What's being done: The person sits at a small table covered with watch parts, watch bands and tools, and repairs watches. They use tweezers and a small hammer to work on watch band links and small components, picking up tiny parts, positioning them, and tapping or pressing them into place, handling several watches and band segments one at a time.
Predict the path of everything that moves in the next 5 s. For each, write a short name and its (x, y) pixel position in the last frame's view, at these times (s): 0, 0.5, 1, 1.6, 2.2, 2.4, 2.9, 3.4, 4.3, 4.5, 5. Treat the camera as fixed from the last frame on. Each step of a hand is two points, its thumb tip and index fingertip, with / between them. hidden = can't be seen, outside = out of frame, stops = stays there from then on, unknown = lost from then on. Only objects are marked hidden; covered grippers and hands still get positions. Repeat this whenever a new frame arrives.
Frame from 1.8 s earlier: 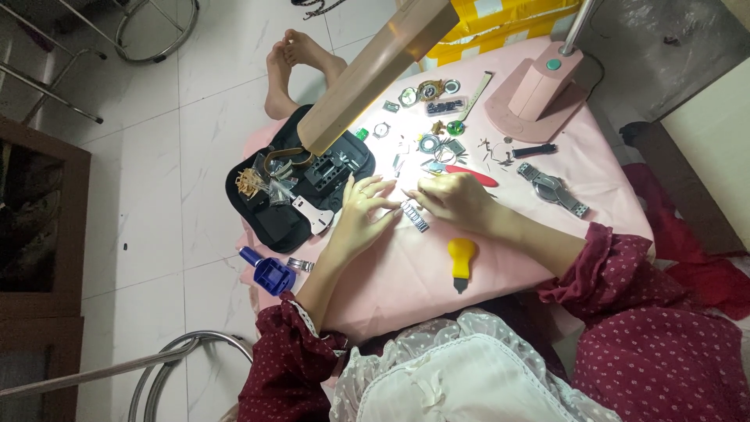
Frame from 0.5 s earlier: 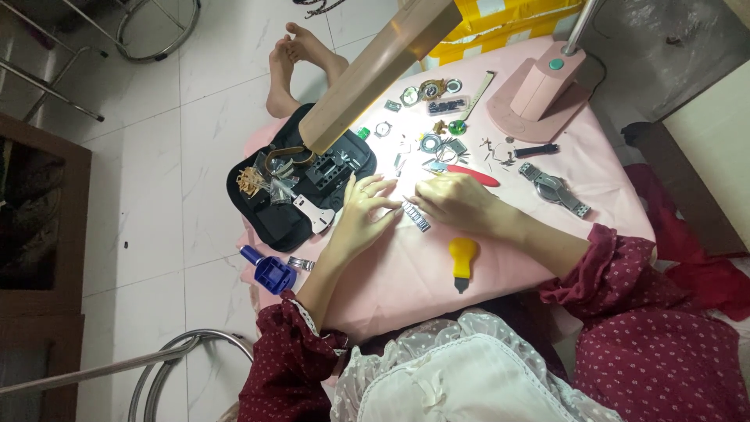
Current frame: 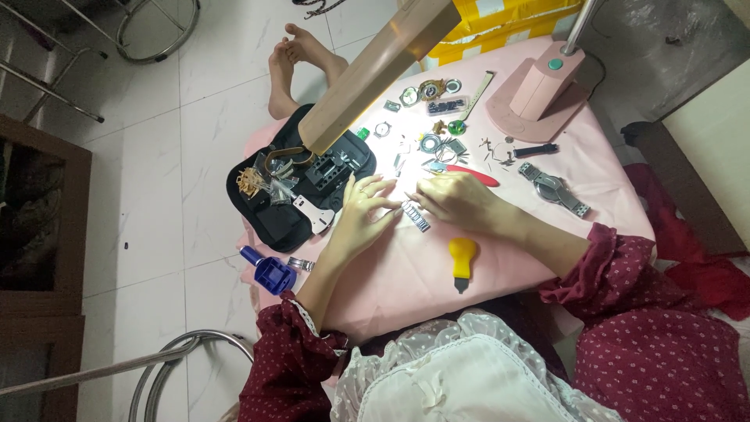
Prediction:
right hand: (416, 197)/(421, 190) (416, 196)/(427, 193) (413, 199)/(418, 195) (415, 199)/(417, 192) (415, 200)/(420, 196) (416, 200)/(421, 196) (415, 197)/(421, 194) (417, 199)/(419, 192) (420, 190)/(435, 196) (423, 188)/(436, 191) (429, 180)/(439, 182)

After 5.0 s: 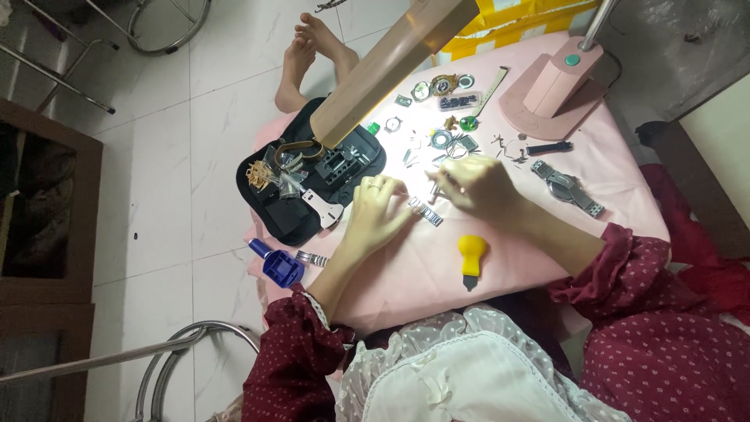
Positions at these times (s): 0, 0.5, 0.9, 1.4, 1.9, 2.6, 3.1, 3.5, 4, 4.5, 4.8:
small metal watchmaker's hammer: (449, 199) (449, 199) (449, 199) (449, 199) (449, 199) (449, 199) (449, 199) (449, 199) (449, 199) (460, 204) (470, 194)
thin metal pin punch: hidden hidden hidden hidden (407, 187) (422, 183) (414, 182) (414, 185) (421, 190) (415, 187) (420, 183)
left hand: (416, 209)/(407, 193) (408, 203)/(404, 193) (408, 207)/(404, 198) (408, 207)/(408, 197) (408, 207)/(405, 197) (426, 212)/(411, 201) (413, 200)/(414, 194) (415, 196)/(412, 195) (419, 194)/(421, 189) (416, 191)/(418, 190) (412, 192)/(416, 189)
right hand: (437, 175)/(447, 177) (430, 180)/(445, 183) (424, 188)/(439, 191) (421, 186)/(438, 191) (408, 185)/(420, 193) (416, 183)/(434, 191) (414, 186)/(429, 194) (413, 185)/(429, 191) (442, 178)/(454, 179) (488, 217)/(490, 208) (495, 208)/(493, 197)

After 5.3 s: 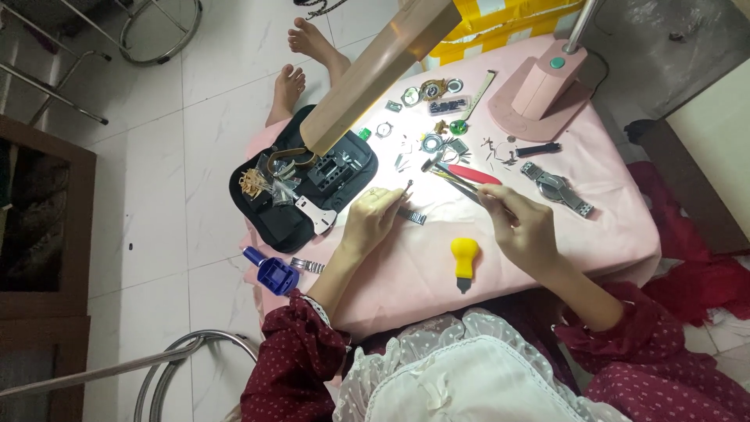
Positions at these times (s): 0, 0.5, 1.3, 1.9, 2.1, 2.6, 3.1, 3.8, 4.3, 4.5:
small metal watchmaker's hammer: (457, 179) (455, 180) (444, 197) (460, 196) (449, 207) hidden hidden hidden hidden hidden
left hand: (402, 197)/(406, 194) (401, 197)/(406, 194) (401, 197)/(404, 193) (402, 198)/(404, 194) (400, 202)/(404, 196) (384, 208)/(377, 196) (399, 224)/(382, 205) (389, 215)/(383, 202) (391, 203)/(385, 185) (388, 210)/(382, 181)
right hand: (484, 196)/(478, 193) (483, 201)/(474, 193) (471, 214)/(459, 203) (484, 208)/(476, 203) (456, 207)/(459, 187) (409, 203)/(417, 190) (413, 204)/(419, 198) (415, 198)/(418, 198) stops

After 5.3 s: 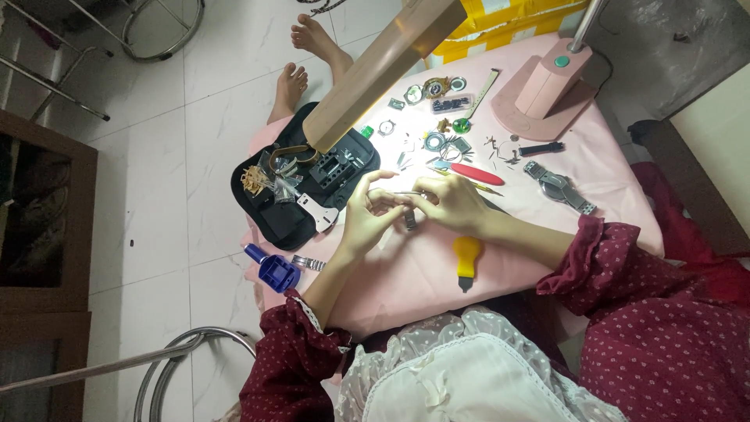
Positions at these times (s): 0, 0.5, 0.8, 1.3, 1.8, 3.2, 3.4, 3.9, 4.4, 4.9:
short silver watch band segment: (408, 215) (410, 214) (415, 199) (399, 196) (385, 198) stops
left hand: (409, 211)/(392, 173) (404, 209)/(369, 159) (417, 204)/(416, 194) (391, 186)/(397, 194) (384, 181)/(398, 193) (391, 192)/(401, 204) (390, 194)/(401, 206) (387, 190)/(399, 207) stops
right hand: (409, 198)/(416, 199) (408, 203)/(411, 204) (410, 193)/(413, 199) (418, 174)/(411, 175) (409, 190)/(402, 181) (409, 197)/(399, 195) (408, 198)/(397, 194) (406, 194)/(400, 199) (407, 187)/(398, 197) (408, 198)/(400, 194)

